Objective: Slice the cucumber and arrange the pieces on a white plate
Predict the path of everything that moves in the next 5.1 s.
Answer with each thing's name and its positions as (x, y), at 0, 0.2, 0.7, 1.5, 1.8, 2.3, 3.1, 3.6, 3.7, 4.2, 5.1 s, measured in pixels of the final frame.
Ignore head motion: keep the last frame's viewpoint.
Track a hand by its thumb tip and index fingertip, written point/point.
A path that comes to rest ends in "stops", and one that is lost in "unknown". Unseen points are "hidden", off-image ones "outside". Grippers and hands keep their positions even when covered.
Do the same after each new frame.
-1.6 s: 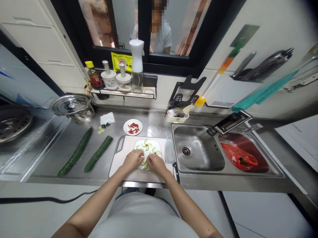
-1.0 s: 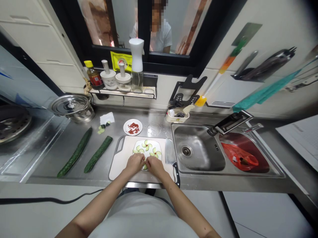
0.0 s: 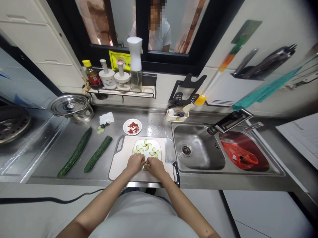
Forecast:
left hand: (143, 160)/(143, 161) (144, 160)/(143, 162) (143, 159)/(143, 161) (135, 152)/(136, 152) (135, 151)/(136, 152) (130, 141)/(131, 140) (133, 127)/(135, 125) (136, 127)/(136, 125) (136, 127)/(136, 125) (136, 125)/(137, 125) (140, 138)/(140, 135)
right hand: (147, 165)/(148, 165) (147, 165)/(148, 165) (148, 164)/(148, 164) (145, 155)/(143, 151) (145, 156)/(143, 152) (148, 156)/(146, 151) (153, 154)/(151, 151) (156, 156)/(154, 153) (156, 156)/(154, 153) (156, 156)/(153, 153) (146, 139)/(144, 139)

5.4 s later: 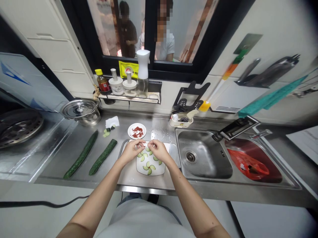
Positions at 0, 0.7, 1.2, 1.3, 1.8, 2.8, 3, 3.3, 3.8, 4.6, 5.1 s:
small red chili piece: (145, 142) (144, 148) (143, 149) (144, 151) (143, 154) hidden hidden hidden hidden hidden (142, 155)
left hand: (144, 147)/(145, 143) (143, 151)/(148, 146) (142, 152)/(146, 146) (141, 150)/(144, 145) (137, 151)/(137, 148) (140, 153)/(140, 150) (140, 153)/(140, 150) (140, 153)/(140, 150) (140, 153)/(140, 150) (140, 153)/(140, 149) (127, 147)/(125, 145)
right hand: (149, 145)/(148, 146) (147, 151)/(145, 152) (145, 152)/(144, 153) (146, 151)/(145, 152) (144, 153)/(144, 154) (143, 153)/(144, 155) (144, 154)/(144, 156) (145, 153)/(145, 155) (144, 153)/(144, 154) (145, 151)/(144, 153) (174, 147)/(173, 149)

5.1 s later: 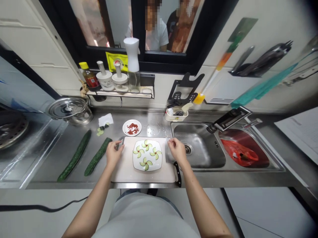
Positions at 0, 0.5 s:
left hand: (122, 145)/(121, 142) (131, 157)/(130, 155)
right hand: (170, 142)/(169, 144) (161, 162)/(161, 160)

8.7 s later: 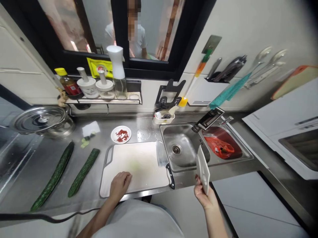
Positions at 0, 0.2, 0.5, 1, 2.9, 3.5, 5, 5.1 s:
white square plate: (203, 170) (188, 161) (168, 150) (149, 138) (144, 133) stops
shorter cucumber with a cut end: (84, 172) (84, 172) (84, 172) (84, 172) (84, 172) (84, 172) (95, 165) (102, 165)
left hand: (130, 175)/(130, 177) (130, 174)/(131, 175) (139, 161)/(141, 163) (140, 143)/(139, 143) (138, 144)/(137, 141) (138, 144)/(137, 141) (104, 159)/(100, 153) (111, 160)/(108, 153)

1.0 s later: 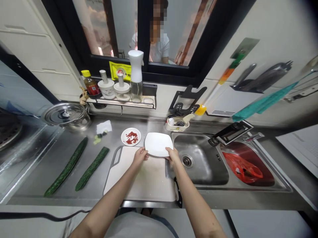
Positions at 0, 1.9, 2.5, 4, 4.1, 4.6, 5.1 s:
white square plate: (158, 145) (154, 139) stops
shorter cucumber with a cut end: (92, 169) (92, 169) (92, 169) (102, 164) (108, 166) (124, 173) (124, 174)
left hand: (148, 149)/(148, 149) (146, 150)/(146, 146) (147, 150)/(146, 146) (112, 159)/(109, 153) (118, 162)/(116, 154) (132, 172)/(134, 163) (132, 173)/(135, 164)
right hand: (165, 147)/(166, 145) (161, 145)/(166, 142) (162, 144)/(166, 142) (174, 175)/(177, 174) stops

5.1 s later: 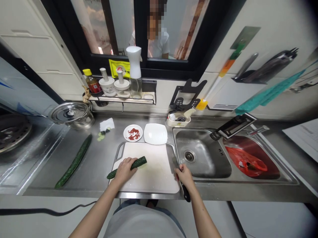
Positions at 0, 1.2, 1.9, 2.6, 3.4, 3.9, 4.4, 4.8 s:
cleaver with a black handle: (177, 169) (150, 162) (153, 170) (150, 167) (149, 165) (150, 167) (147, 163) (148, 163)
left hand: (135, 168)/(138, 159) (141, 163)/(145, 158) stops
right hand: (177, 169)/(178, 168) (154, 169)/(153, 168) (158, 177)/(156, 175) (155, 174)/(153, 173) (154, 172)/(151, 171) (154, 174)/(153, 173) (151, 168)/(149, 168) (152, 169)/(150, 169)

